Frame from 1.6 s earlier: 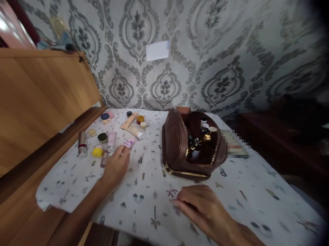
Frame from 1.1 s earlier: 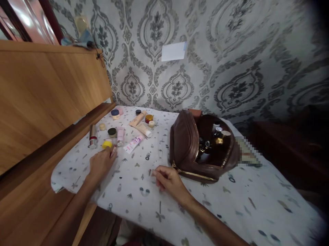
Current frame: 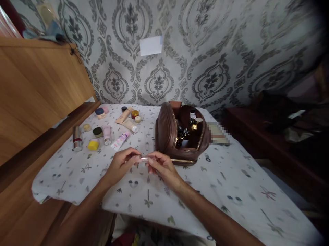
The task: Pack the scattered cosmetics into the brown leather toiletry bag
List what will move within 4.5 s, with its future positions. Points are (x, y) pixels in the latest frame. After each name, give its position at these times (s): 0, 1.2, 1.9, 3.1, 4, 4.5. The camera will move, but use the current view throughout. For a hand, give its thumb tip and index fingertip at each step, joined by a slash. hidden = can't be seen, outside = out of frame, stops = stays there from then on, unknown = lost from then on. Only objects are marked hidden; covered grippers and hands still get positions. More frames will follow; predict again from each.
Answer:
small rose lip gloss tube: (143, 159) (228, 141) (195, 138) hidden hidden hidden
left hand: (139, 157)/(141, 157) (182, 155)/(190, 144) (179, 162)/(190, 155) (175, 160)/(186, 153) (168, 173)/(182, 167) unknown
right hand: (148, 158)/(145, 159) (221, 144)/(228, 124) (201, 136)/(193, 128) (191, 148)/(188, 149) (177, 150)/(191, 166) (130, 157)/(138, 165)

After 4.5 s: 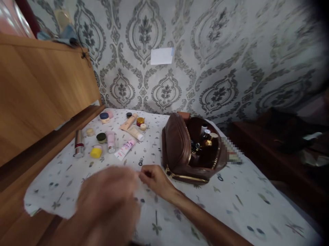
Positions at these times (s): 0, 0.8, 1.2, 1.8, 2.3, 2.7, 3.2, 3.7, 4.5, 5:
pale pink tube with silver cap: (111, 141) (111, 136) (119, 137) (127, 137) (122, 140) (117, 143) stops
right hand: (137, 172)/(146, 182) (135, 165)/(139, 173) (136, 167)/(140, 175) (137, 168)/(140, 175) (137, 168)/(140, 175) (136, 168)/(139, 176) (136, 169)/(139, 176) (138, 170)/(141, 176) (137, 168)/(140, 175) (136, 167)/(140, 176)

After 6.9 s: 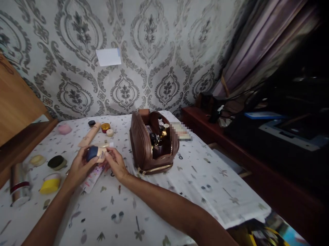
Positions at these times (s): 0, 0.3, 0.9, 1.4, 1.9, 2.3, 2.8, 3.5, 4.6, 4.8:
left hand: (98, 156)/(94, 147) (97, 155)/(94, 146) (89, 153)/(95, 145) (89, 153)/(95, 144) (89, 153)/(95, 143) (89, 153)/(95, 143) (90, 154)/(95, 143) (89, 155)/(91, 143) (94, 157)/(92, 144) (91, 155)/(92, 146)
right hand: (104, 153)/(104, 150) (99, 155)/(103, 149) (96, 159)/(101, 150) (96, 157)/(101, 150) (99, 155)/(102, 150) (101, 152)/(102, 152) (98, 155)/(104, 149) (96, 159)/(102, 147) (96, 160)/(104, 146) (95, 162)/(103, 147)

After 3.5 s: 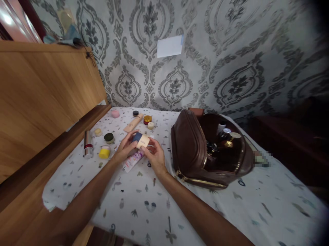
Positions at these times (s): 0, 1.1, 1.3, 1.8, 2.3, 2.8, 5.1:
cream jar with navy lid: (141, 141) (142, 140) (141, 140) (142, 141) (144, 145) (156, 138) hidden
left hand: (138, 141)/(139, 131) (141, 145)/(139, 132) (139, 142)/(138, 133) (139, 143)/(138, 133) (145, 149)/(141, 134) (138, 142)/(143, 134) (149, 149)/(149, 150)
right hand: (142, 147)/(147, 138) (142, 148)/(149, 137) (140, 149)/(148, 138) (140, 149)/(147, 140) (140, 153)/(146, 137) (150, 140)/(157, 131) unknown

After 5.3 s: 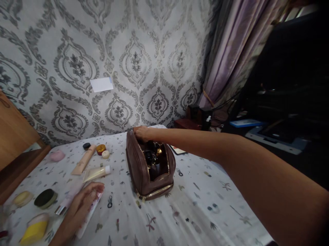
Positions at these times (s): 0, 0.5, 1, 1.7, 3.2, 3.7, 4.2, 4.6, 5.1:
round pink jar: (58, 156) (58, 156) (58, 156) (58, 156) (59, 155) (59, 156) (58, 158) (65, 155) (93, 178)
left hand: (97, 188)/(103, 187) (94, 188)/(101, 187) (86, 184)/(94, 187) (86, 184)/(91, 189) (63, 156)/(59, 151) unknown

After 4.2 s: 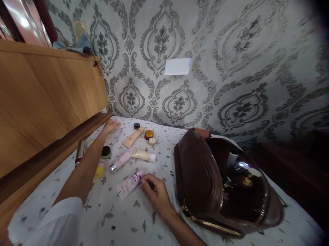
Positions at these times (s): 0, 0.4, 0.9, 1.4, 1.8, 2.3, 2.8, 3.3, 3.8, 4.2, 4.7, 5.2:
round pink jar: (117, 126) (126, 128) (146, 163) (148, 169) (150, 168) (149, 169) (150, 168) (147, 168) (146, 168) (150, 175) (151, 175) (164, 173)
left hand: (121, 122)/(118, 122) (126, 124)/(125, 126) (145, 171)/(145, 152) (150, 180)/(150, 157) (149, 176)/(147, 157) (149, 176)/(148, 158) (148, 178)/(145, 155) (147, 176)/(146, 158) (147, 176)/(144, 156) (146, 179)/(148, 162) (146, 179)/(148, 163) (150, 179)/(148, 165)
right hand: (141, 179)/(141, 187) (141, 179)/(143, 188) (155, 172)/(145, 171) (158, 171)/(147, 176) (156, 171)/(151, 171) (157, 170)/(151, 166) (157, 171)/(156, 163) (156, 172)/(154, 163) (153, 174)/(151, 165) (144, 180)/(150, 167) (144, 182)/(152, 166) (159, 180)/(165, 162)

